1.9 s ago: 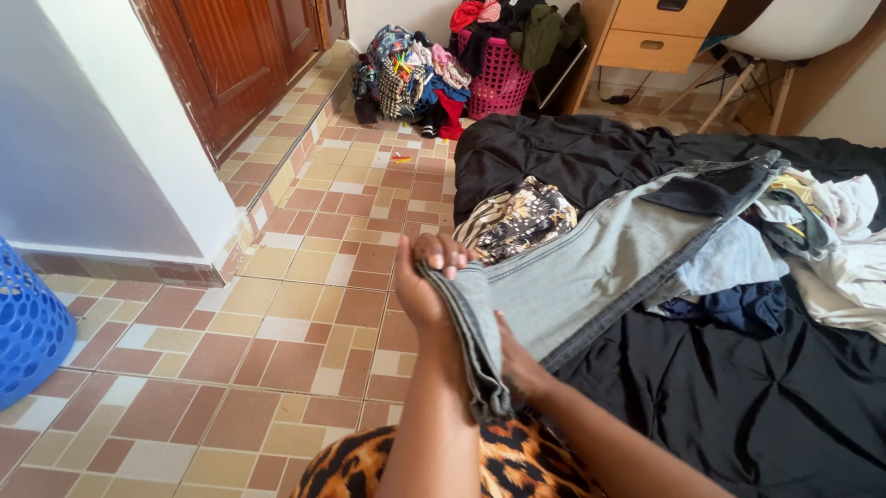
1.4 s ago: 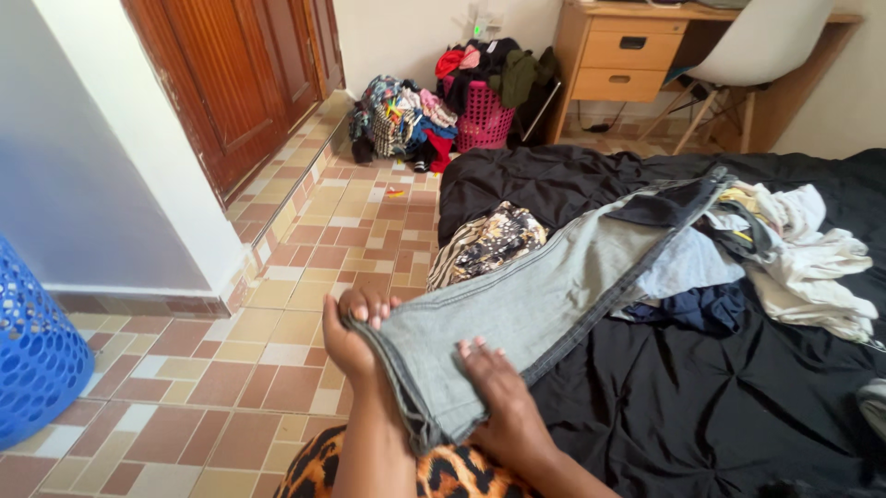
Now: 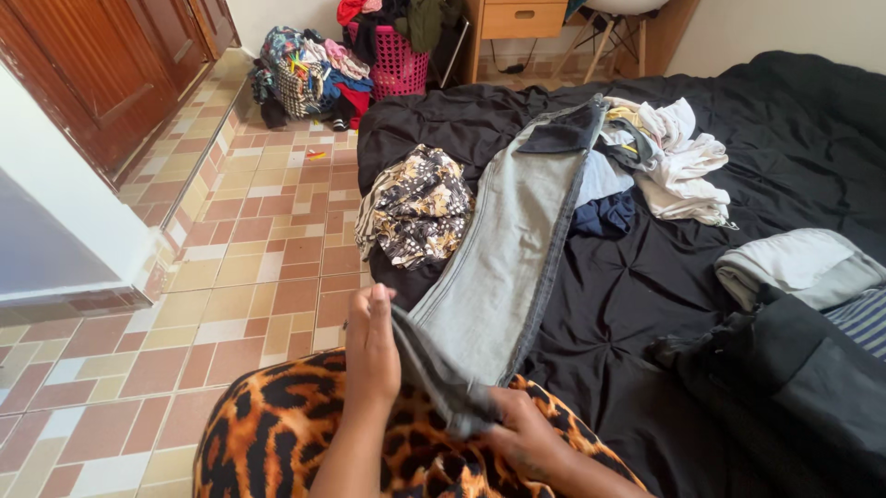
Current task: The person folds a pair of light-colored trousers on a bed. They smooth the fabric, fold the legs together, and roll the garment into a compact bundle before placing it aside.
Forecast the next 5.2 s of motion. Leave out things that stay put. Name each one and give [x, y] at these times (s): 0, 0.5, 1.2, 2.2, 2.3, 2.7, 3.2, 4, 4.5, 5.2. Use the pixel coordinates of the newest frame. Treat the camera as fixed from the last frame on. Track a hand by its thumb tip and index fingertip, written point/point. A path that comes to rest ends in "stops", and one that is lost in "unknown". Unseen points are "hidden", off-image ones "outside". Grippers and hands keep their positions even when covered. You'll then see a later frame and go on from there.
light grey inside-out jeans: [505, 263] [530, 250] [518, 242] [530, 255] [528, 257] [521, 256] [520, 245] [523, 250] [518, 246] [530, 238]
left hand: [371, 291]/[387, 293] [463, 361]/[453, 309] [461, 312]/[450, 293] [456, 333]/[441, 313] [455, 333]/[440, 313] [454, 330]/[440, 313] [441, 327]/[435, 318] [435, 323]/[425, 315] [433, 321]/[423, 314] [454, 320]/[428, 264]
right hand: [469, 422]/[458, 410] [529, 384]/[517, 390] [556, 359]/[532, 352] [530, 384]/[552, 348] [534, 382]/[555, 346] [522, 352]/[521, 311] [462, 398]/[460, 345] [540, 407]/[514, 342] [511, 391]/[498, 340] [570, 372]/[534, 322]

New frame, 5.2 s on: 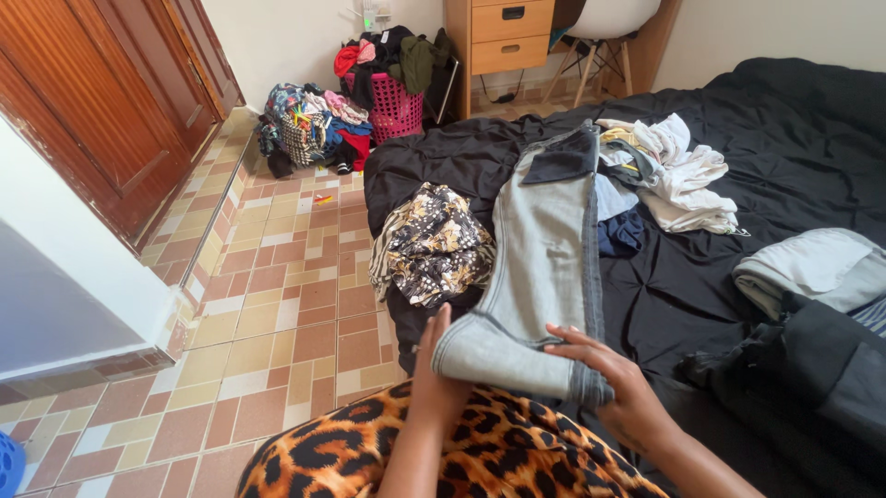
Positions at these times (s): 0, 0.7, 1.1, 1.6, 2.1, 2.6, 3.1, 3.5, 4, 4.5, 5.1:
light grey inside-out jeans: [540, 270] [548, 282] [559, 278] [553, 267] [543, 273] [536, 278] [532, 289] [531, 288] [531, 285] [531, 288] [542, 275]
left hand: [473, 357]/[443, 303] [482, 359]/[480, 307] [486, 364]/[496, 315] [487, 345]/[486, 334] [490, 327]/[484, 334] [486, 332]/[458, 359] [472, 346]/[444, 365] [464, 344]/[443, 350] [463, 352]/[449, 343] [464, 354]/[449, 341] [433, 332]/[435, 329]
right hand: [594, 401]/[552, 353] [580, 445]/[556, 378] [621, 412]/[584, 362] [592, 382]/[579, 360] [582, 364]/[559, 353] [547, 428]/[575, 390] [548, 427]/[578, 369] [546, 417]/[550, 370] [553, 406]/[547, 390] [607, 412]/[560, 365] [565, 401]/[555, 358]

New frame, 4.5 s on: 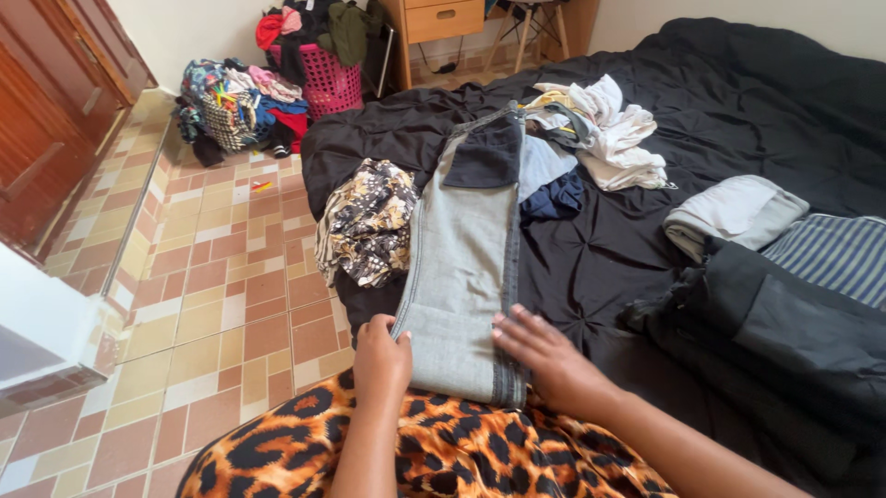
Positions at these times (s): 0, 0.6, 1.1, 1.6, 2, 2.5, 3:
light grey inside-out jeans: [465, 260] [475, 245] [474, 256] [477, 252] [480, 250] [468, 253] [463, 263]
left hand: [406, 333]/[390, 321] [373, 314]/[374, 311] [410, 332]/[393, 293] [445, 348]/[430, 291] [446, 319]/[430, 320] [406, 297]/[397, 327] [402, 305]/[397, 340]
right hand: [545, 369]/[497, 331] [506, 365]/[492, 326] [514, 371]/[503, 340] [548, 332]/[544, 321] [553, 302]/[533, 302] [499, 345]/[505, 324] [502, 343]/[529, 308]

